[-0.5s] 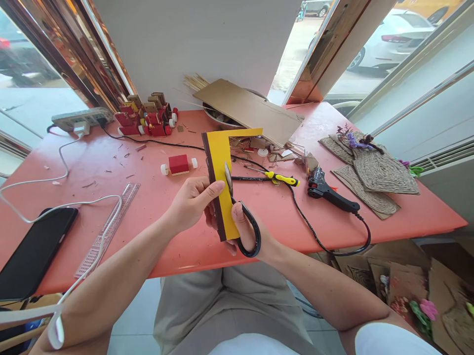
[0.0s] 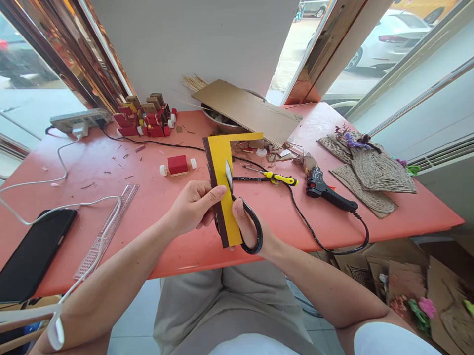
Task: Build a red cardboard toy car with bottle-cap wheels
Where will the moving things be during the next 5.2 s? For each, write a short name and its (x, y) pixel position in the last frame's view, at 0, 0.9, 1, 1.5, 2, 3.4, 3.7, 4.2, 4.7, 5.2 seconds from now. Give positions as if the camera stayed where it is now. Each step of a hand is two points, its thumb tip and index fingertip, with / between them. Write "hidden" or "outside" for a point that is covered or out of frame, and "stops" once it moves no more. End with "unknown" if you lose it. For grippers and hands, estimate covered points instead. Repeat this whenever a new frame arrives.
yellow cardboard piece with dark brown edge: (221, 185) (225, 189) (225, 189) (227, 190) (222, 199) (225, 206) (228, 210) (225, 201) (196, 167) (206, 171)
black-handled scissors: (238, 204) (239, 199) (239, 199) (240, 195) (236, 201) (234, 200) (237, 199) (240, 180) (245, 184) (254, 178)
thin L-shaped yellow cardboard offcut: hidden hidden hidden hidden hidden hidden hidden (251, 148) (256, 157) (269, 154)
left hand: (244, 183)/(210, 207) (250, 189)/(214, 211) (251, 189)/(214, 212) (249, 188)/(213, 215) (230, 171)/(200, 196) (234, 181)/(201, 205) (238, 182)/(203, 206) (230, 179)/(207, 199) (183, 152)/(173, 169) (187, 157)/(206, 160)
right hand: (234, 197)/(198, 224) (244, 190)/(199, 211) (242, 190)/(201, 215) (243, 180)/(202, 204) (229, 195)/(229, 217) (228, 194)/(230, 214) (227, 193)/(235, 214) (239, 156)/(228, 194) (231, 183)/(231, 195) (232, 193)/(244, 191)

